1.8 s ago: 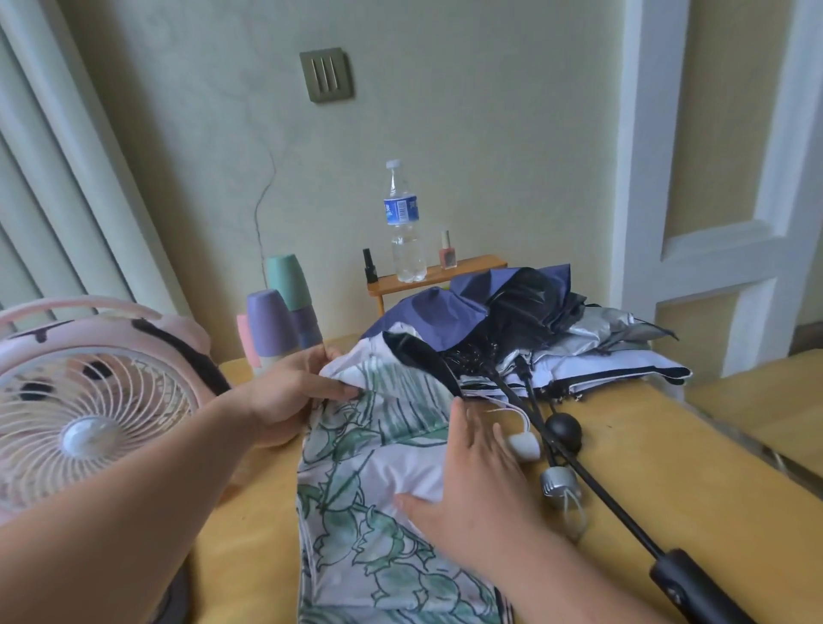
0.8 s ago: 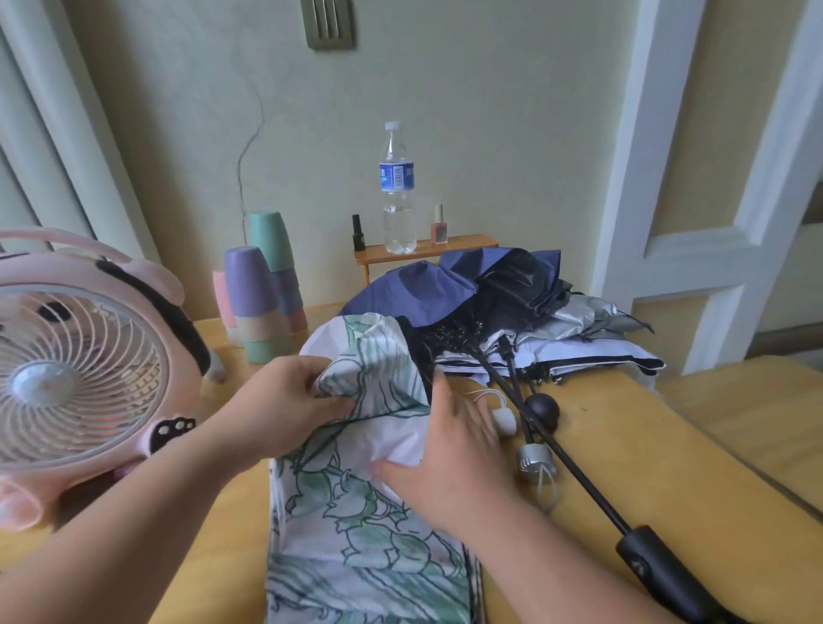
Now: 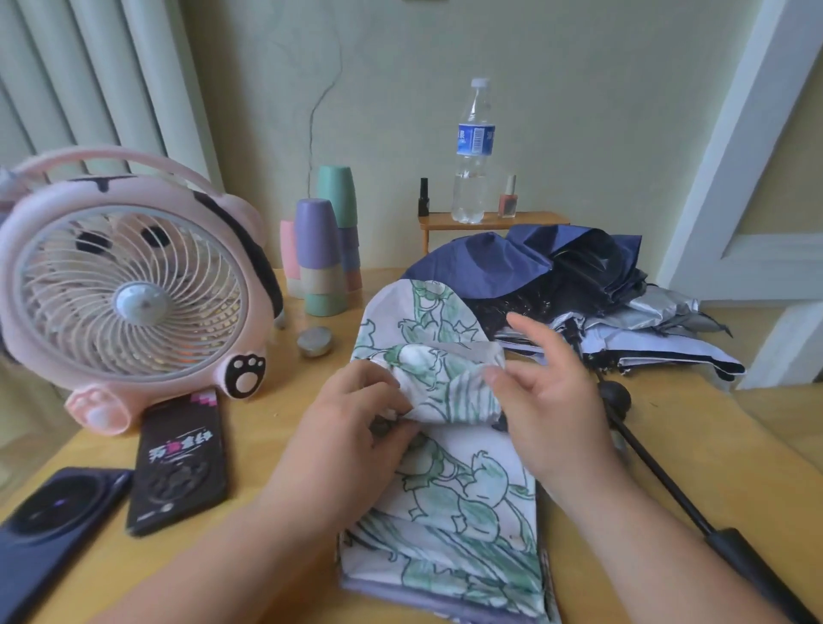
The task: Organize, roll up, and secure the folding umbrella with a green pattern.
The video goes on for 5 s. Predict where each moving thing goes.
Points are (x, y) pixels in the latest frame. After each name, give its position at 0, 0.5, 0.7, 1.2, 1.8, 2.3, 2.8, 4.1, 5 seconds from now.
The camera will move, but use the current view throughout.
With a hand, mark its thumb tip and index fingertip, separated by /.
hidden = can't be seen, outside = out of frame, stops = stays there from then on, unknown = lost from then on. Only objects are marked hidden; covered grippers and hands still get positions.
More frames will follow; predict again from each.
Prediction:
left hand: (421, 426)/(408, 418) (391, 376)/(368, 358) (414, 351)/(387, 326) (404, 340)/(392, 291) (387, 352)/(381, 300) (393, 336)/(390, 281) (390, 334)/(365, 307) (438, 379)/(397, 323) (387, 342)/(388, 351)
right hand: (490, 367)/(503, 316) (488, 398)/(474, 335) (478, 389)/(467, 330) (507, 367)/(490, 314) (519, 369)/(504, 324) (522, 353)/(510, 316) (512, 350)/(505, 324) (530, 345)/(516, 319) (552, 343)/(546, 323)

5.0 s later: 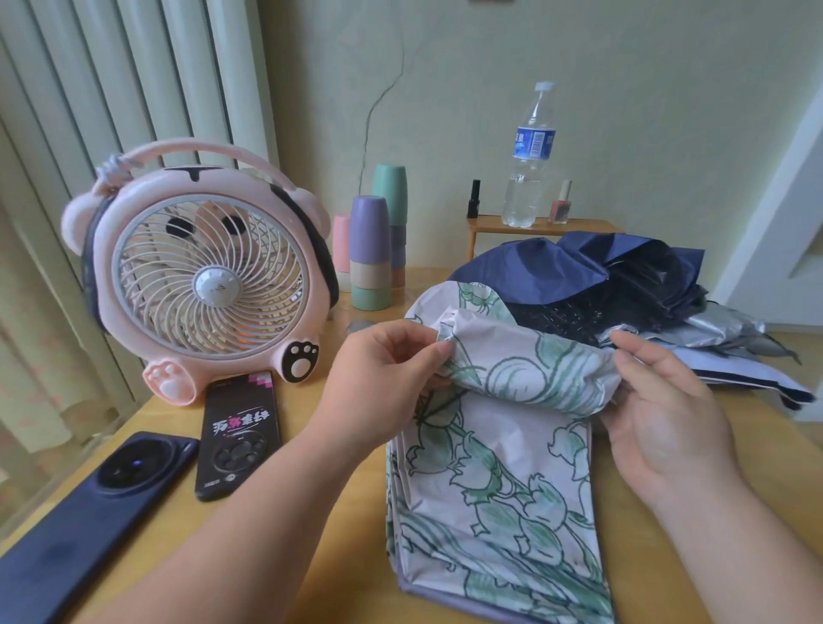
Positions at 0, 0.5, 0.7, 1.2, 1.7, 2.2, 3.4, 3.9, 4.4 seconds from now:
white folding umbrella with green floral pattern: (495, 437) (495, 434) (494, 435) (493, 439) (496, 443) (492, 446) (496, 455) (476, 451) (480, 444)
left hand: (449, 339)/(448, 348) (469, 369)/(458, 357) (451, 342)/(458, 352) (466, 362)/(451, 374) (426, 345)/(407, 339) (452, 385)/(444, 394) (479, 479)/(480, 476) (447, 514)/(462, 515) (458, 449)/(449, 441)
right hand: (614, 354)/(610, 333) (611, 352)/(602, 328) (605, 352)/(597, 329) (603, 353)/(595, 333) (595, 355)/(592, 332) (560, 395)/(560, 392) (605, 507)/(572, 507) (475, 399)/(472, 355) (455, 477)/(516, 345)

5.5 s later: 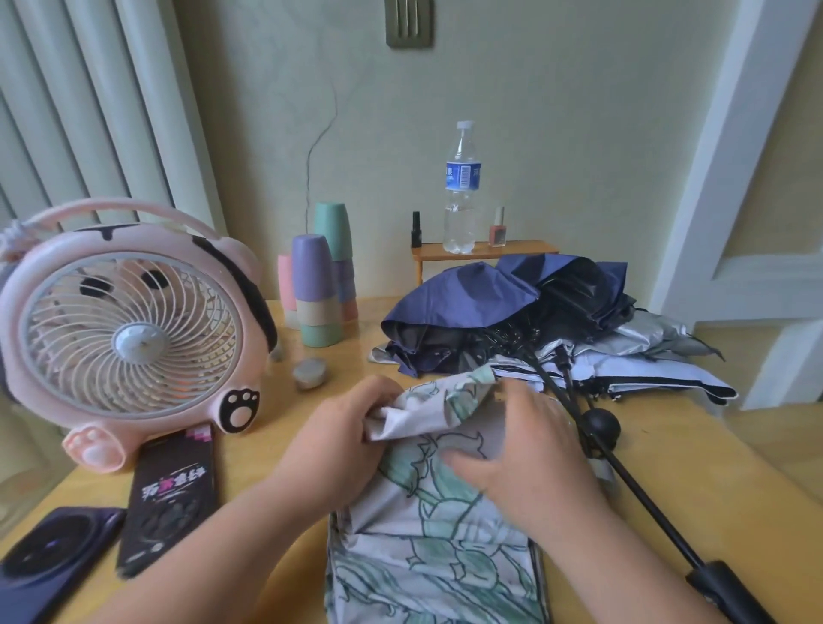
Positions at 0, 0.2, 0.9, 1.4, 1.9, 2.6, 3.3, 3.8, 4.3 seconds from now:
white folding umbrella with green floral pattern: (431, 482) (427, 495) (428, 492) (436, 491) (431, 493) (436, 498) (427, 499) (430, 503) (450, 523)
left hand: (376, 425)/(404, 405) (369, 436)/(394, 405) (383, 474)/(364, 472) (392, 441)/(378, 424) (357, 400)/(360, 400) (373, 435)/(371, 427) (356, 385)/(376, 403) (365, 417)/(321, 428) (401, 485)/(388, 468)
right hand: (435, 448)/(485, 386) (449, 443)/(479, 386) (471, 423)/(479, 396) (516, 391)/(512, 361) (497, 404)/(487, 378) (501, 391)/(499, 370) (501, 394)/(496, 358) (505, 382)/(503, 364) (467, 436)/(484, 428)

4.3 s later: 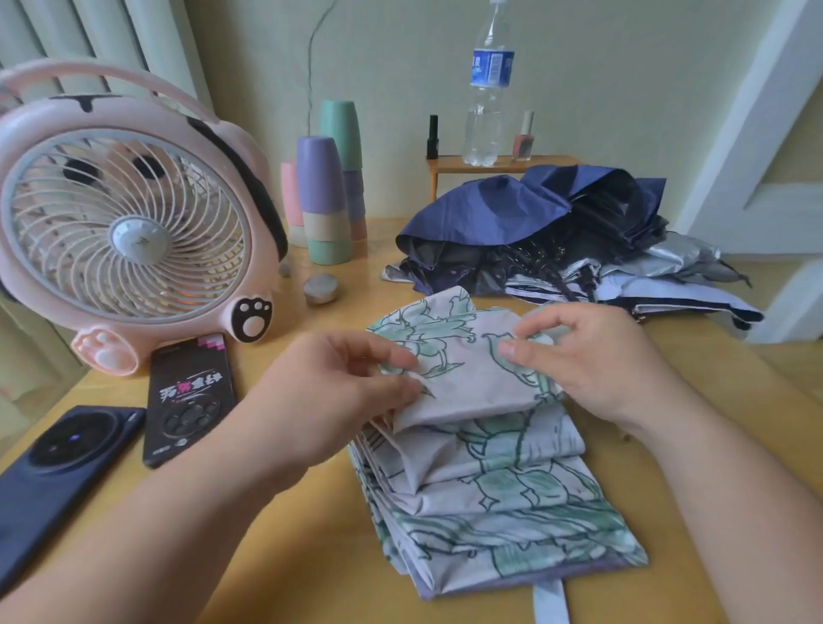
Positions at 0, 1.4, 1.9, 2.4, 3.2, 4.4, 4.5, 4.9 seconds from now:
white folding umbrella with green floral pattern: (478, 425) (471, 438) (476, 432) (466, 435) (453, 432) (463, 410) (464, 406) (462, 403)
left hand: (432, 386)/(417, 370) (387, 450)/(430, 439) (392, 443)/(385, 445) (399, 538)/(428, 485) (411, 413)/(411, 341) (407, 400)/(450, 349) (411, 399)/(458, 335) (408, 403)/(460, 337)
right hand: (496, 345)/(513, 338) (518, 440)/(514, 425) (568, 451)/(554, 447) (465, 380)/(459, 369) (453, 427)/(468, 319) (477, 311)/(470, 284) (483, 288)/(475, 264) (487, 278)/(515, 226)

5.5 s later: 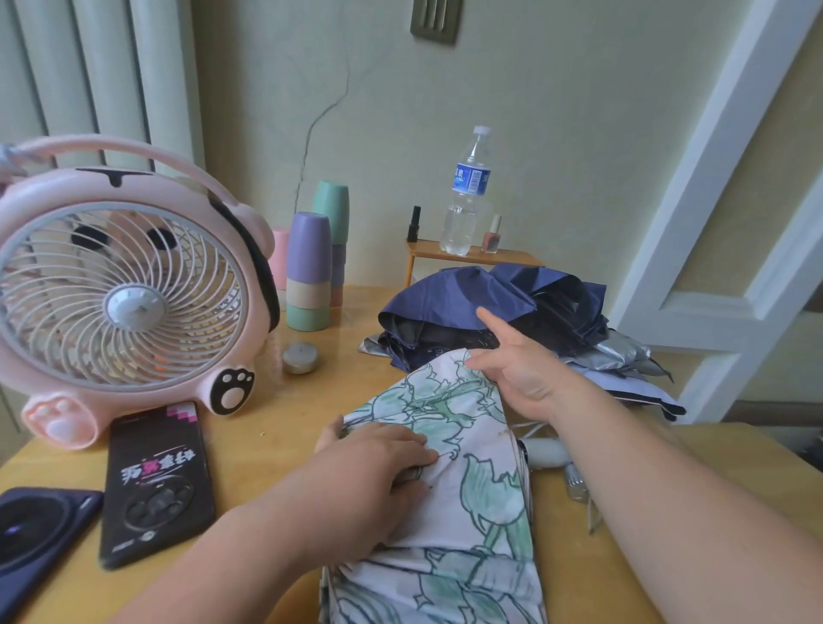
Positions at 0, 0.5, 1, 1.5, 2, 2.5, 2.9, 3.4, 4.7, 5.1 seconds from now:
white folding umbrella with green floral pattern: (447, 486) (446, 490) (442, 500) (434, 493) (444, 489) (446, 485) (446, 484) (438, 490) (424, 494) (427, 483)
left hand: (429, 473)/(442, 446) (429, 471)/(412, 419) (430, 509)/(400, 410) (401, 505)/(360, 389) (393, 510)/(388, 426) (378, 515)/(391, 457) (384, 514)/(390, 461) (400, 522)/(389, 438) (372, 396)/(350, 385) (361, 384)/(337, 371)
right hand: (465, 366)/(470, 309) (495, 414)/(486, 421) (541, 481)/(491, 431) (541, 441)/(509, 419) (506, 381)/(484, 377) (501, 331)/(482, 304) (470, 346)/(450, 315) (476, 404)/(492, 372) (466, 396)/(484, 402) (456, 375)/(462, 350)

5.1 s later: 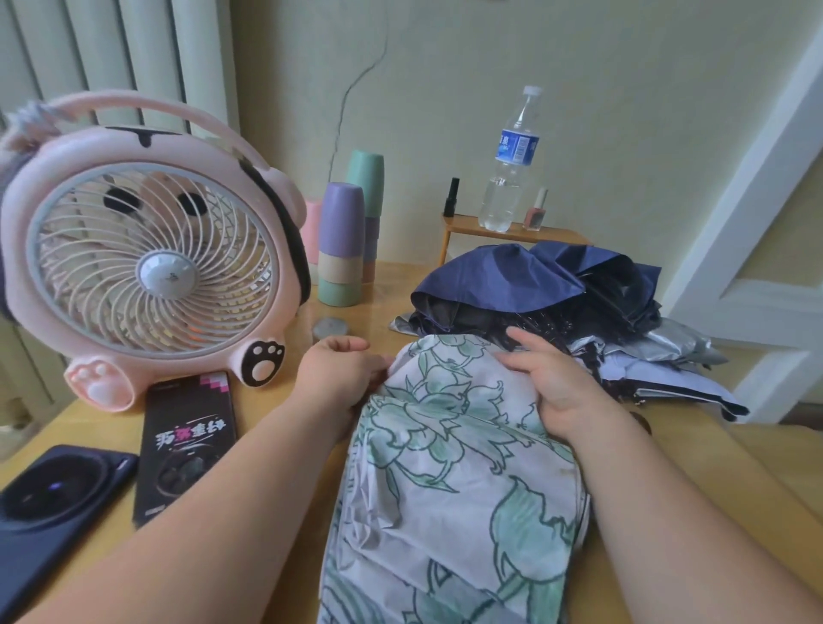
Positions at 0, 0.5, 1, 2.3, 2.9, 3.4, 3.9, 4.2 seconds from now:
white folding umbrella with green floral pattern: (457, 470) (459, 469) (457, 469) (451, 489) (450, 483) (447, 504) (429, 502) (435, 484)
left hand: (391, 364)/(366, 349) (411, 358)/(392, 333) (431, 385)/(423, 348) (412, 396)/(409, 334) (419, 366)/(402, 346) (404, 396)/(429, 352) (425, 353)/(406, 368) (426, 359)/(418, 346)
right hand: (491, 359)/(499, 333) (499, 353)/(513, 316) (518, 349)/(522, 314) (505, 451)/(513, 349) (517, 377)/(532, 335) (470, 346)/(478, 353) (513, 374)/(516, 344) (512, 371)/(512, 341)

